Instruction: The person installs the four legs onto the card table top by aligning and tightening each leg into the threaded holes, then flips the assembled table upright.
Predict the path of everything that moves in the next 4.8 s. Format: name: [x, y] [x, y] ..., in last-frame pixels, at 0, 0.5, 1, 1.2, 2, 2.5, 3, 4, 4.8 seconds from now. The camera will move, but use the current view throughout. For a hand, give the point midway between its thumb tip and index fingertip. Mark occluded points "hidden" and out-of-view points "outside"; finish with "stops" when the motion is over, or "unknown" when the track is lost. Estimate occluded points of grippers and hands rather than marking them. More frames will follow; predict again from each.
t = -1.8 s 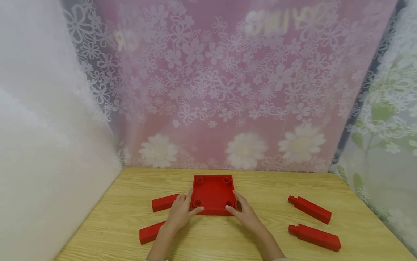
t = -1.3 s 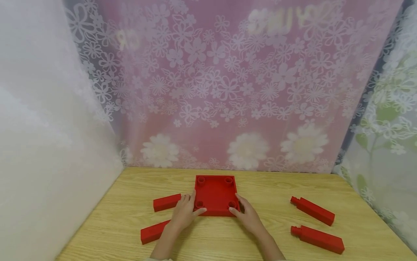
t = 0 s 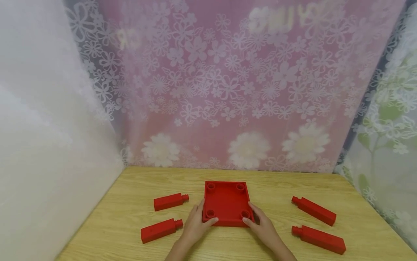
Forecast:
red square table top: [227, 203] [228, 204] [230, 207] [232, 209] [238, 216] [240, 219] stops
left hand: [215, 207] [215, 209] [218, 212] [219, 214] [224, 221] [227, 225] [227, 226] [167, 224] [167, 228]
right hand: [249, 208] [250, 209] [252, 213] [254, 215] [260, 223] [264, 227] stops

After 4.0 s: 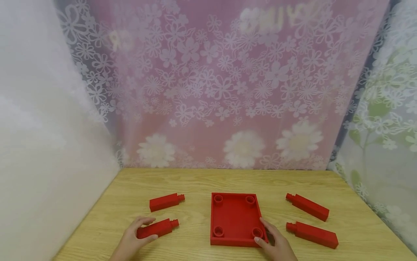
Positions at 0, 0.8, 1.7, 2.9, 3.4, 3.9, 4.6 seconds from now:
red table leg: [157, 230] [157, 230] [165, 219] [191, 192] [199, 189] [202, 189] [204, 188]
left hand: [163, 225] [162, 229] [169, 218] [194, 192] [201, 188] [204, 188] [207, 183]

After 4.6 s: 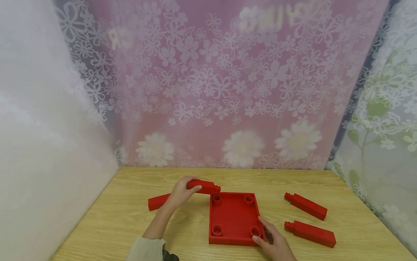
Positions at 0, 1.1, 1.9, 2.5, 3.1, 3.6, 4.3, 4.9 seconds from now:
red table leg: [203, 187] [209, 186] [215, 187] stops
left hand: [206, 182] [212, 181] [223, 180] [224, 175] stops

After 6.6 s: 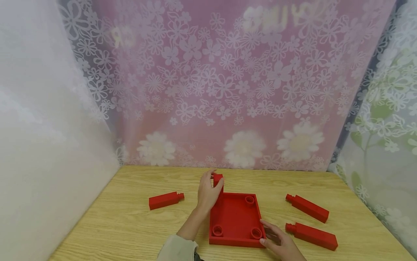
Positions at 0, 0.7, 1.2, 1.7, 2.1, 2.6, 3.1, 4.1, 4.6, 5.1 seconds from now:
left hand: [224, 173] [225, 176] [222, 174] [224, 177] [225, 177] [224, 178] [196, 181] [163, 200] stops

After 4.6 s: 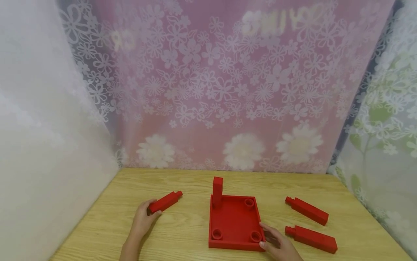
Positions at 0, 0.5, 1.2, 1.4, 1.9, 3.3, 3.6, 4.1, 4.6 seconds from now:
red table leg: [165, 203] [165, 202] [171, 195] [173, 192] [176, 189] [207, 181] [215, 182] [226, 185] [236, 186]
left hand: [164, 204] [163, 204] [168, 197] [170, 195] [173, 191] [203, 181] [212, 182] [224, 181] [236, 177]

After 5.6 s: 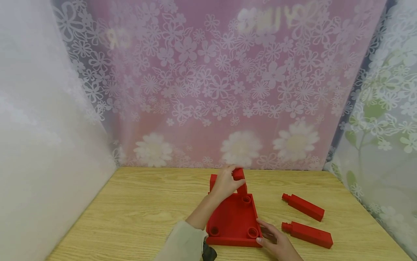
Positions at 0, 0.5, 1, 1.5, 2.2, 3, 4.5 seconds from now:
red table leg: [240, 183] [244, 186] [246, 189] stops
left hand: [249, 173] [253, 175] [257, 179] [257, 175] stops

